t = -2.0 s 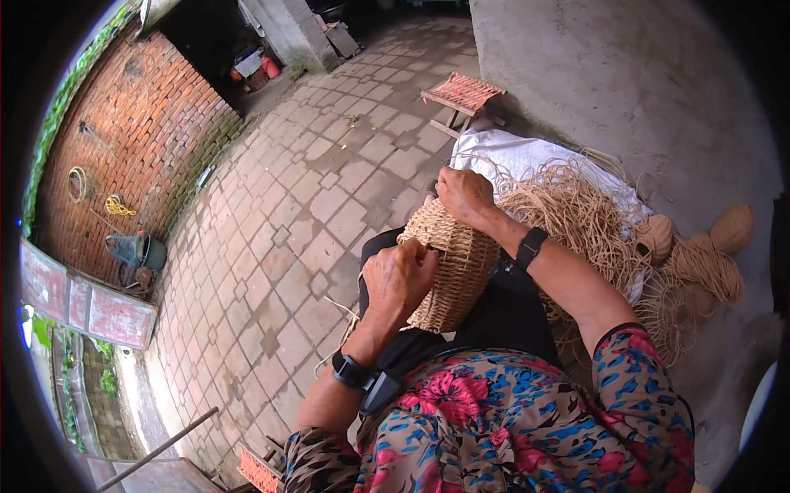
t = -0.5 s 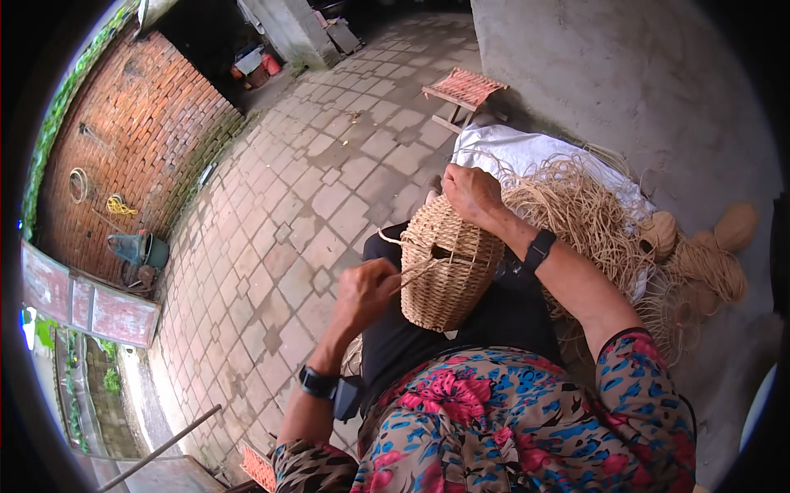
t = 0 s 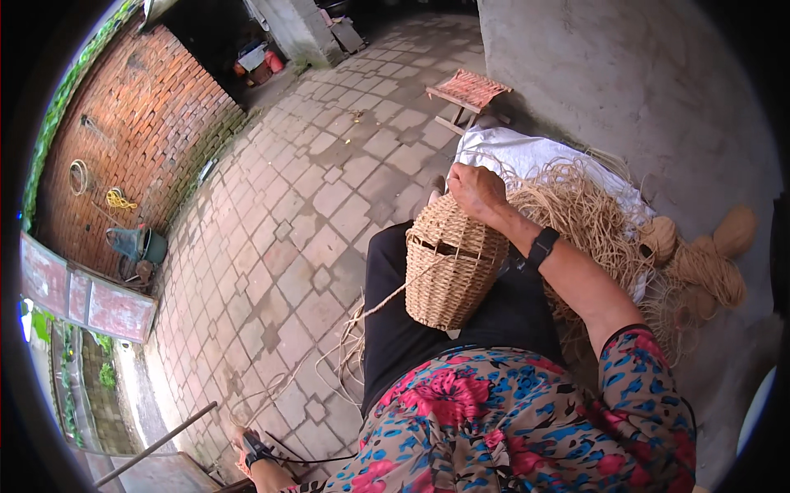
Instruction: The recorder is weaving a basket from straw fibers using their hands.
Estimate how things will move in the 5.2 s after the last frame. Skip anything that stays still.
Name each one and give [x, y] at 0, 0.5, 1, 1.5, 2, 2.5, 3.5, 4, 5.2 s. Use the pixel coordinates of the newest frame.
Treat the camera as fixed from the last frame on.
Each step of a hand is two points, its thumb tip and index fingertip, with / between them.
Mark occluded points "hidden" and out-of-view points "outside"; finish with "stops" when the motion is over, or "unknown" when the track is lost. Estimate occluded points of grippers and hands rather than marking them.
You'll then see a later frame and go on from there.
woven straw basket: [453, 263] [457, 261] [458, 261] [461, 259] [456, 252] [456, 251] [459, 240] [458, 244] [463, 251]
twisted straw cord: [368, 313] [415, 286] [415, 240] [406, 239] [405, 247] [398, 255] [405, 298] [409, 304] [418, 337]
left hand: [236, 420]/[239, 424] [390, 267]/[394, 270] [427, 250]/[424, 252] [428, 259]/[422, 256] [434, 268]/[436, 267] [421, 270]/[424, 273] [426, 275]/[424, 273] [428, 279]/[426, 274] [430, 345]/[421, 341]
right hand: [449, 180]/[453, 183] [459, 180]/[464, 182] [458, 181]/[465, 182] [461, 183]/[466, 186] [453, 188]/[453, 181] [456, 182]/[457, 184] [420, 240]/[420, 224] [413, 217]/[396, 204] [460, 180]/[470, 177]

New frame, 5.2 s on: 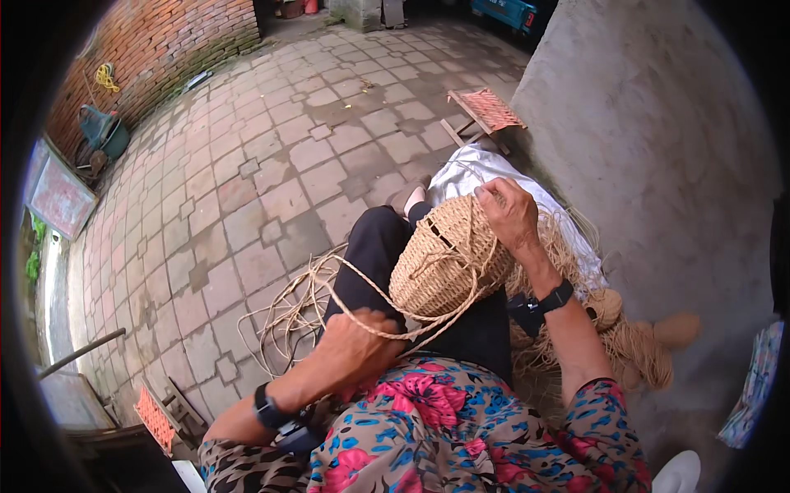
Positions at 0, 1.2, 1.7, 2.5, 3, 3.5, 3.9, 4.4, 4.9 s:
twisted straw cord: [385, 333] [369, 259] [373, 207] [383, 259] [404, 249] [370, 216] [387, 224] [387, 214] [378, 245]
left hand: [397, 344]/[386, 337] [309, 240]/[308, 215] [306, 167]/[306, 179] [389, 220]/[388, 234] [412, 216]/[410, 222] [324, 185]/[335, 178] [432, 251]/[425, 252] [418, 250]/[409, 243] [431, 266]/[422, 263]
right hand: [479, 192]/[486, 193] [480, 189]/[493, 179] [475, 188]/[483, 193] [495, 192]/[495, 193] [498, 198]/[497, 199] [491, 198]/[492, 199] [493, 199]/[496, 198] [488, 206]/[488, 205] [453, 192]/[469, 183]

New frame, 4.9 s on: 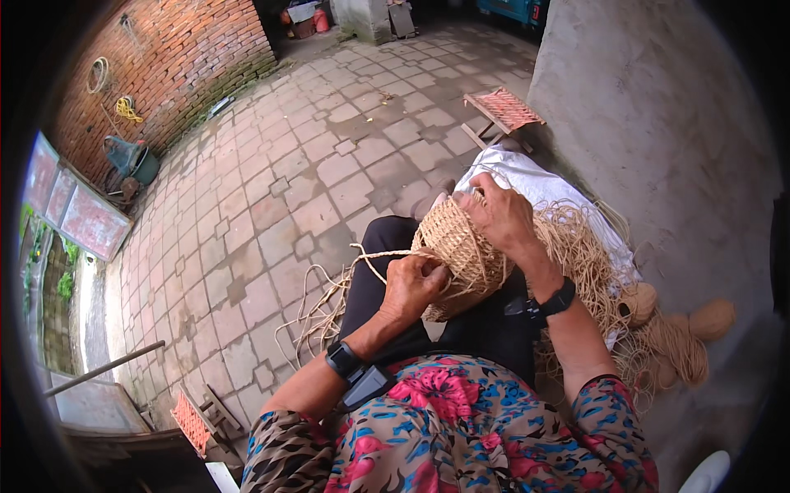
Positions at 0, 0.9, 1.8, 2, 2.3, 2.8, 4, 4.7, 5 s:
twisted straw cord: [393, 254] [396, 284] [418, 256] [413, 257] [413, 256] [378, 263] [419, 263] [421, 227] [412, 241]
left hand: [444, 272]/[436, 269] [431, 267]/[420, 268] [400, 255]/[398, 250] [390, 265]/[391, 264] [389, 257]/[392, 253] [337, 236]/[343, 240] [427, 240]/[430, 239] [429, 244]/[425, 239] [437, 257]/[432, 254]
right hand: [458, 198]/[476, 187] [466, 200]/[474, 190] [478, 200]/[481, 193] [476, 199]/[480, 193] [482, 202]/[486, 195] [485, 202]/[487, 193] unknown

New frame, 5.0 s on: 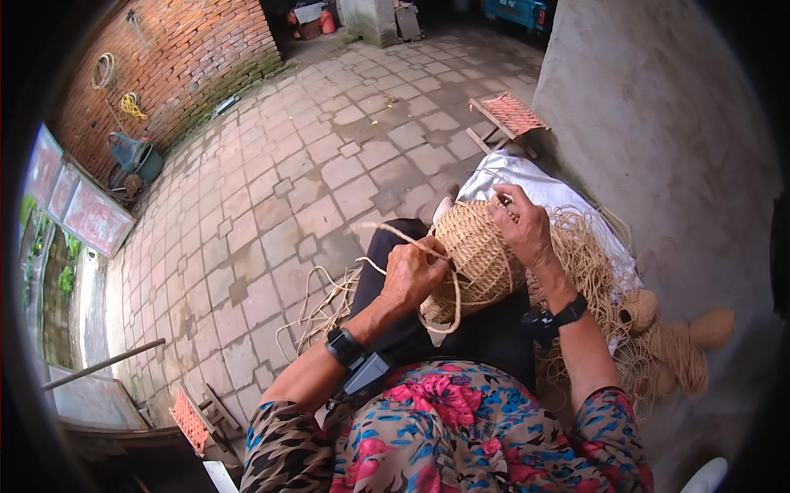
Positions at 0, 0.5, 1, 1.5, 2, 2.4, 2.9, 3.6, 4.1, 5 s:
twisted straw cord: [420, 245] [413, 245] [369, 260] [432, 211] [442, 219] [440, 226] [441, 279] [366, 245] [437, 252] [443, 269]
left hand: [443, 261]/[438, 257] [380, 238]/[376, 240] [304, 238]/[317, 238] [429, 225]/[432, 229] [438, 243]/[434, 244] [436, 245]/[436, 240] [421, 242]/[421, 246] [303, 223]/[305, 223] [436, 239]/[438, 241] [439, 253]/[435, 256]
right hand: [493, 208]/[498, 192] [482, 204]/[490, 206] [490, 201]/[492, 204] [491, 202]/[491, 205] [492, 203]/[493, 209] [491, 206]/[491, 209] [470, 194]/[469, 192] [486, 199]/[487, 188] stops

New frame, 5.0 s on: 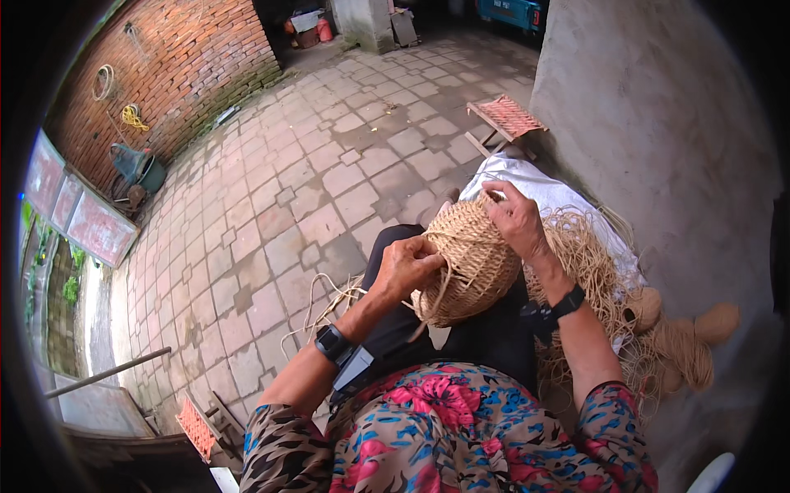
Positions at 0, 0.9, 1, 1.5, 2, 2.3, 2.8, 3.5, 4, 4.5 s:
twisted straw cord: [442, 274] [373, 249] [378, 275] [433, 263] [405, 294] [398, 278] [398, 306] [397, 280] [400, 285] [428, 249]
left hand: [438, 258]/[434, 260] [329, 224]/[329, 224] [353, 234]/[356, 234] [430, 249]/[432, 245] [428, 244]/[426, 241] [430, 254]/[426, 254] [426, 247]/[419, 244] [415, 250]/[409, 246] [417, 256]/[411, 258] [433, 257]/[428, 260]
right hand: [488, 205]/[486, 192] [483, 203]/[485, 189] [486, 205]/[488, 191] [486, 210]/[487, 195] [482, 219]/[481, 205] [478, 219]/[477, 207] [471, 219]/[475, 207] [454, 216]/[459, 214] [462, 218]/[463, 214] [472, 203]/[474, 202]

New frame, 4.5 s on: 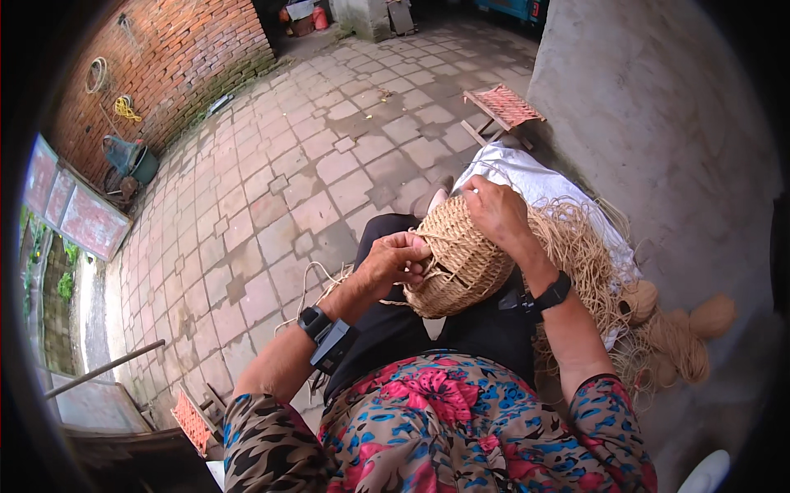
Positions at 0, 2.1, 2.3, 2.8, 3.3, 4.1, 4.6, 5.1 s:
twisted straw cord: [422, 240] [390, 237] [414, 236] [408, 228] [404, 228] [368, 194] [369, 220] [389, 254]
left hand: [428, 248]/[422, 251] [368, 223]/[368, 210] [409, 234]/[418, 221] [427, 159]/[417, 160] [385, 202]/[391, 204] [333, 173]/[347, 162] [331, 175]/[341, 170] [371, 246]/[366, 245]
right hand: [467, 194]/[469, 192] [473, 188]/[471, 182] [473, 185]/[471, 183] [475, 193]/[477, 187] [483, 195]/[479, 192] stops

